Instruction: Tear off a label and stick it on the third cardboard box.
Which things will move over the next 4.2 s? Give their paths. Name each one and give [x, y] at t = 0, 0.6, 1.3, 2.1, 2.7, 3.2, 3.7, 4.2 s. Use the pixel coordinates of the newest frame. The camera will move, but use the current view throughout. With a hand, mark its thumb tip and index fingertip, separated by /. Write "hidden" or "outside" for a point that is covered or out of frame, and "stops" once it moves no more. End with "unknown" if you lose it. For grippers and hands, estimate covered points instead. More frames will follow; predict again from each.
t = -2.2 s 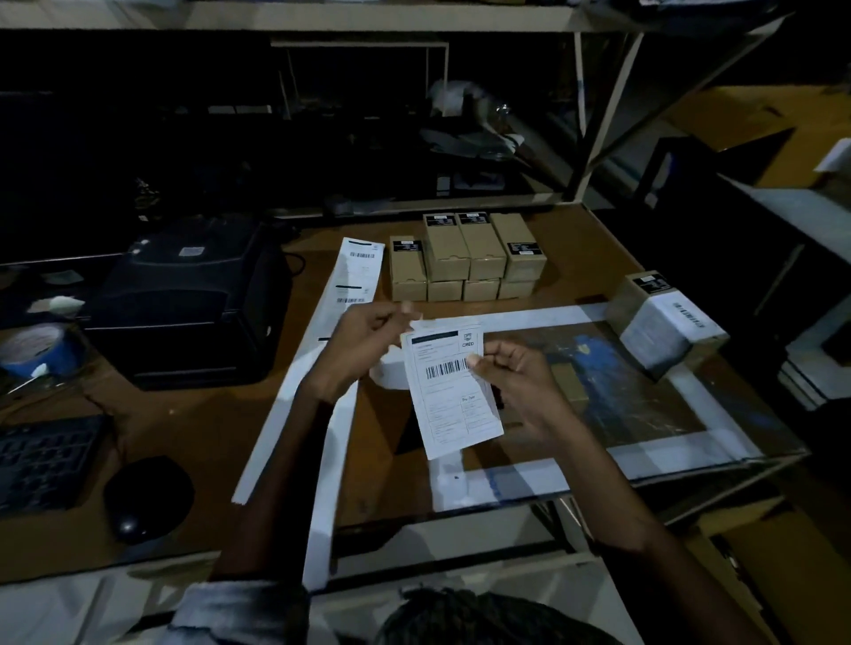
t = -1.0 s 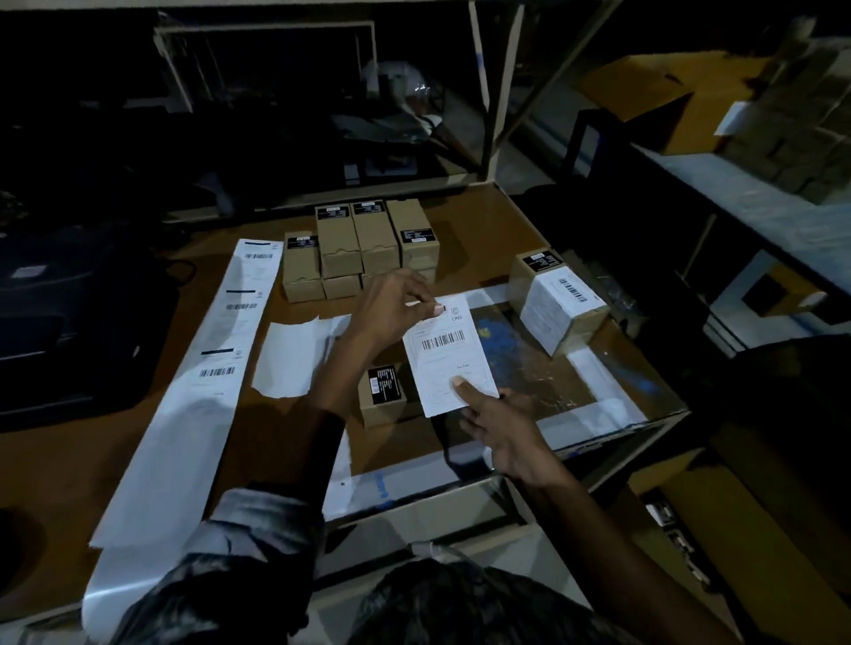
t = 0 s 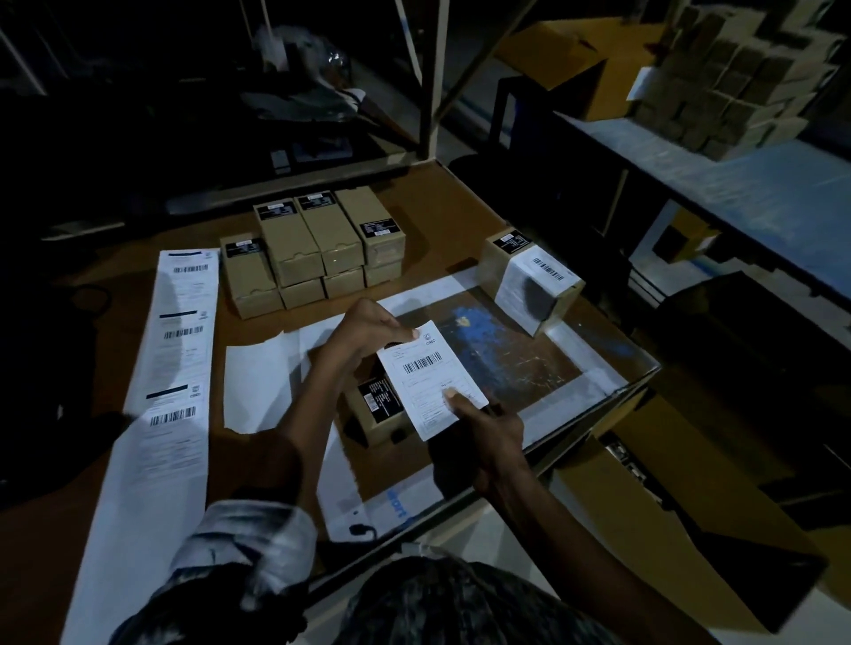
small cardboard box with black sticker: [399, 396] [399, 396] [399, 396] [399, 396] [436, 383] [432, 388] [433, 387] [423, 388]
left hand: [418, 337]/[407, 341] [419, 347]/[409, 344] [424, 352]/[410, 348] [426, 359]/[413, 352] [407, 371]/[373, 339] [401, 368]/[365, 347] [399, 372]/[376, 353] [394, 381]/[379, 359]
right hand: [444, 398]/[455, 394] [452, 402]/[455, 391] [452, 404]/[459, 393] [455, 407]/[467, 396] [467, 379]/[477, 343] [417, 398]/[418, 353] [411, 409]/[407, 363] [431, 403]/[432, 359]

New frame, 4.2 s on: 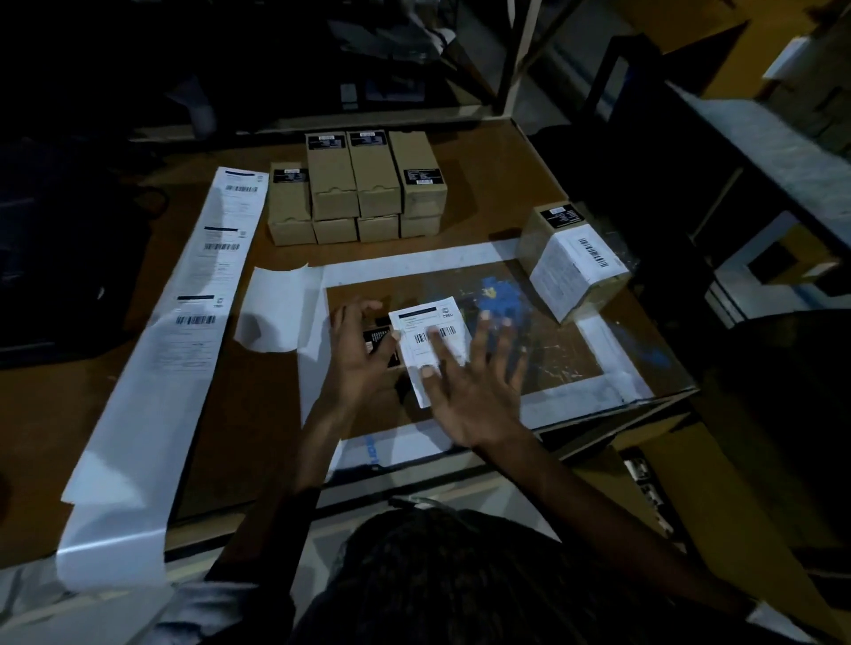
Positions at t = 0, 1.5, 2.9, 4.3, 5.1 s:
white barcode shipping label: [431, 347] [439, 355] [443, 357] [431, 319] [426, 297]
small cardboard box with black sticker: [415, 344] [410, 351] [422, 345] [408, 318] [409, 299]
left hand: [397, 334]/[386, 309] [414, 318]/[412, 307] [435, 347]/[422, 322] [435, 326]/[399, 309] [419, 309]/[403, 280]
right hand: [425, 363]/[439, 320] [435, 318]/[419, 313] [452, 340]/[452, 314] [457, 326]/[449, 304] [435, 313]/[450, 274]

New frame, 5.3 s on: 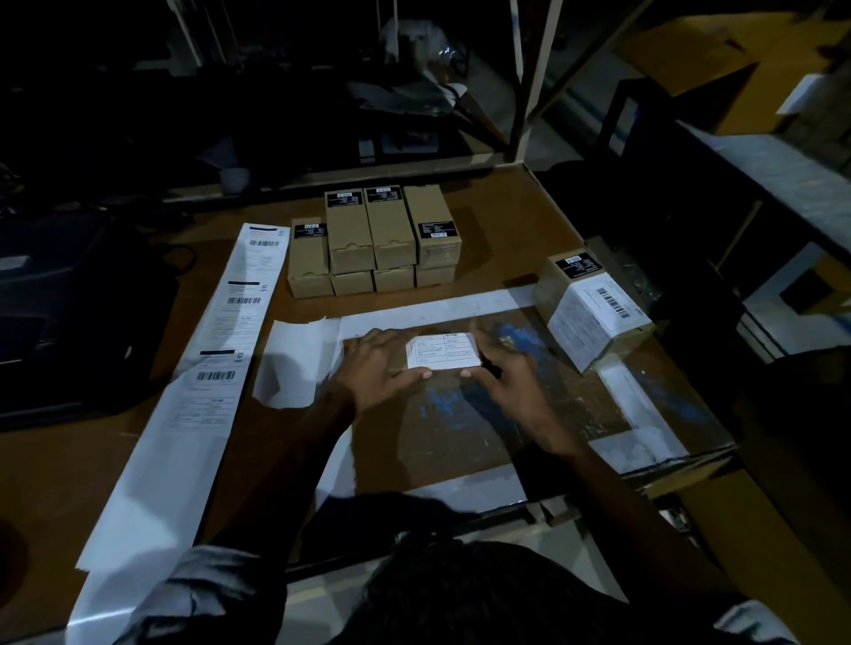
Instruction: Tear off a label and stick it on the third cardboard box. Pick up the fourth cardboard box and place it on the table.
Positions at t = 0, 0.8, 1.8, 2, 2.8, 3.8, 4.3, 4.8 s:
white barcode shipping label: [443, 351] [441, 349] [435, 347] [427, 345] [455, 389] [542, 344] [551, 337] [555, 343]
small cardboard box with black sticker: [424, 354] [424, 353] [419, 353] [413, 353] [442, 392] [534, 337] [542, 330] [548, 335]
left hand: [430, 367]/[415, 330] [433, 377]/[417, 331] [418, 372]/[394, 324] [416, 381]/[385, 321] [436, 402]/[406, 359] [520, 342]/[516, 303] [518, 351]/[519, 328] [353, 302]/[349, 305]
right hand: [469, 371]/[471, 332] [460, 363]/[463, 325] [452, 346]/[454, 314] [413, 363]/[404, 333] [475, 397]/[499, 347] [556, 390]/[567, 368] [551, 379]/[562, 363] [413, 303]/[411, 311]

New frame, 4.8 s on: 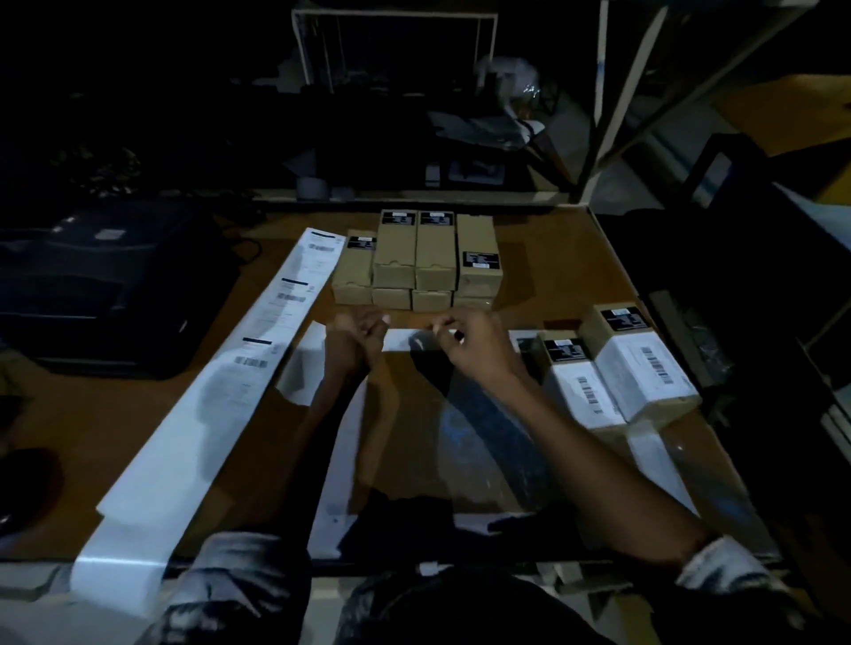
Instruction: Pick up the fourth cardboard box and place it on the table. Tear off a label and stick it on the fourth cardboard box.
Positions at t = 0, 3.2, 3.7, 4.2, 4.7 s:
small cardboard box with black sticker: [354, 266] [454, 411] stops
right hand: [439, 328]/[437, 336] [505, 442]/[509, 424] [386, 459]/[375, 445] [224, 425]/[233, 417] [212, 408]/[217, 414]

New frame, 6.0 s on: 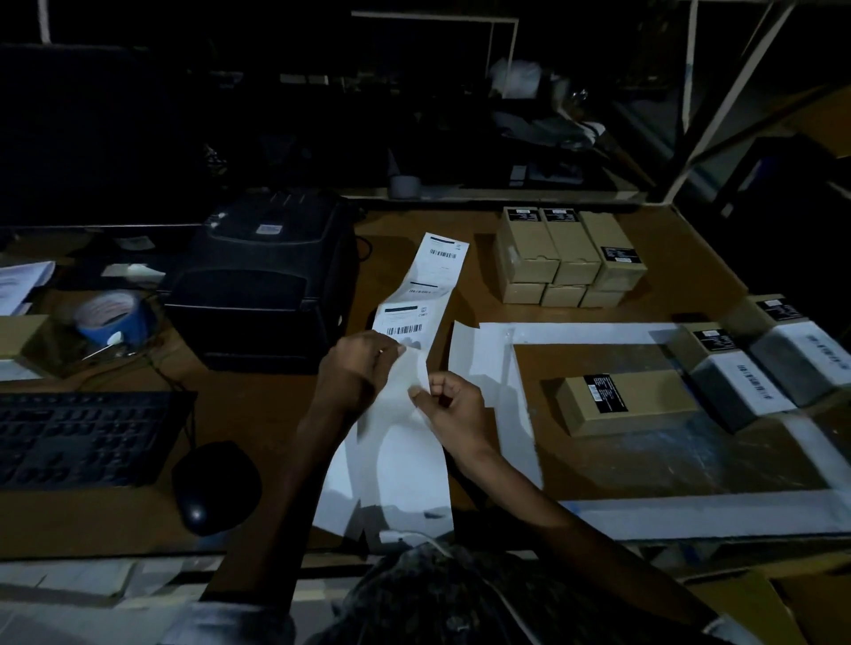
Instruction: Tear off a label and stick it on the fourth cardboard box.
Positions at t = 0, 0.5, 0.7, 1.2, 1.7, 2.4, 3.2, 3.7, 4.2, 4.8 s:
white barcode shipping label: [402, 338] [410, 308] [400, 305] [369, 248] [428, 269] [519, 376] [653, 403] [683, 373] [635, 395] [639, 403]
long white label strip: [400, 386] [402, 380] [405, 378] [417, 371] [394, 379] stops
left hand: [400, 346]/[392, 367] [372, 290]/[367, 311] [351, 286]/[348, 295] [314, 189]/[304, 205] [396, 277]/[395, 265] [526, 362]/[491, 308] [690, 353]/[686, 352] [698, 319]/[687, 320] [650, 343]/[641, 339] [650, 356]/[640, 354]
right hand: [412, 389]/[418, 397] [421, 380]/[432, 367] [426, 378]/[437, 362] [424, 401]/[441, 375] [463, 314]/[435, 340] [531, 397]/[531, 383] [697, 436]/[678, 438] [704, 402]/[695, 406] [659, 414]/[637, 415] [677, 417]/[653, 414]

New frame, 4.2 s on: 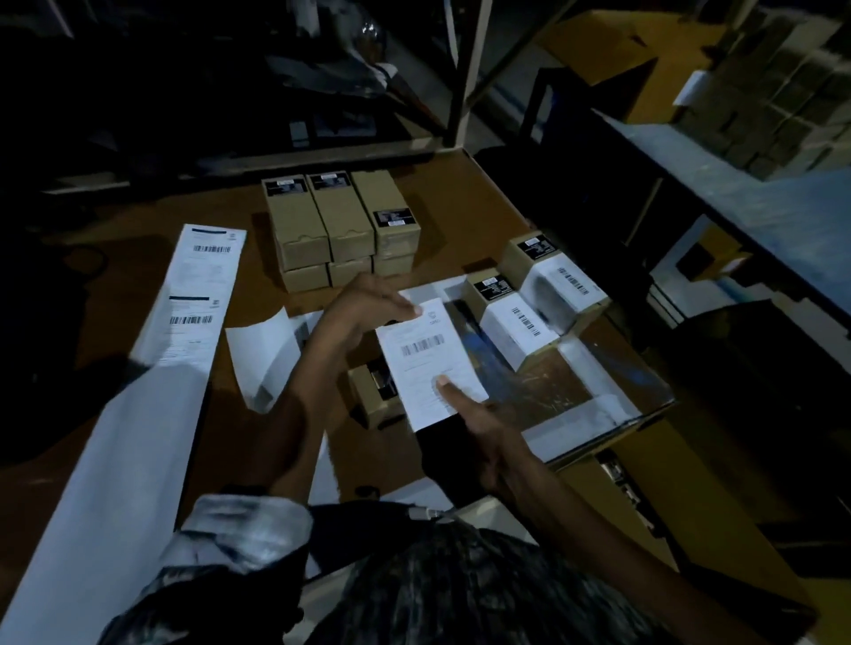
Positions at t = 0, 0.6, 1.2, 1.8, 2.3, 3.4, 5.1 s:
small cardboard box with black sticker: [391, 386] [391, 386] [391, 386] [391, 386] [391, 386] [409, 364] [421, 358]
white barcode shipping label: [429, 363] [444, 366] [443, 369] [442, 371] [441, 372] [430, 368] [445, 379]
left hand: [422, 312]/[415, 310] [429, 324]/[421, 323] [431, 327]/[418, 324] [430, 329]/[420, 325] [430, 332]/[416, 330] [394, 350]/[355, 322] [417, 347]/[415, 337]
right hand: [433, 388]/[421, 391] [454, 383]/[439, 383] [447, 386]/[445, 391] [452, 389]/[451, 392] [448, 391]/[448, 394] [424, 371]/[431, 336] [432, 339]/[416, 334]

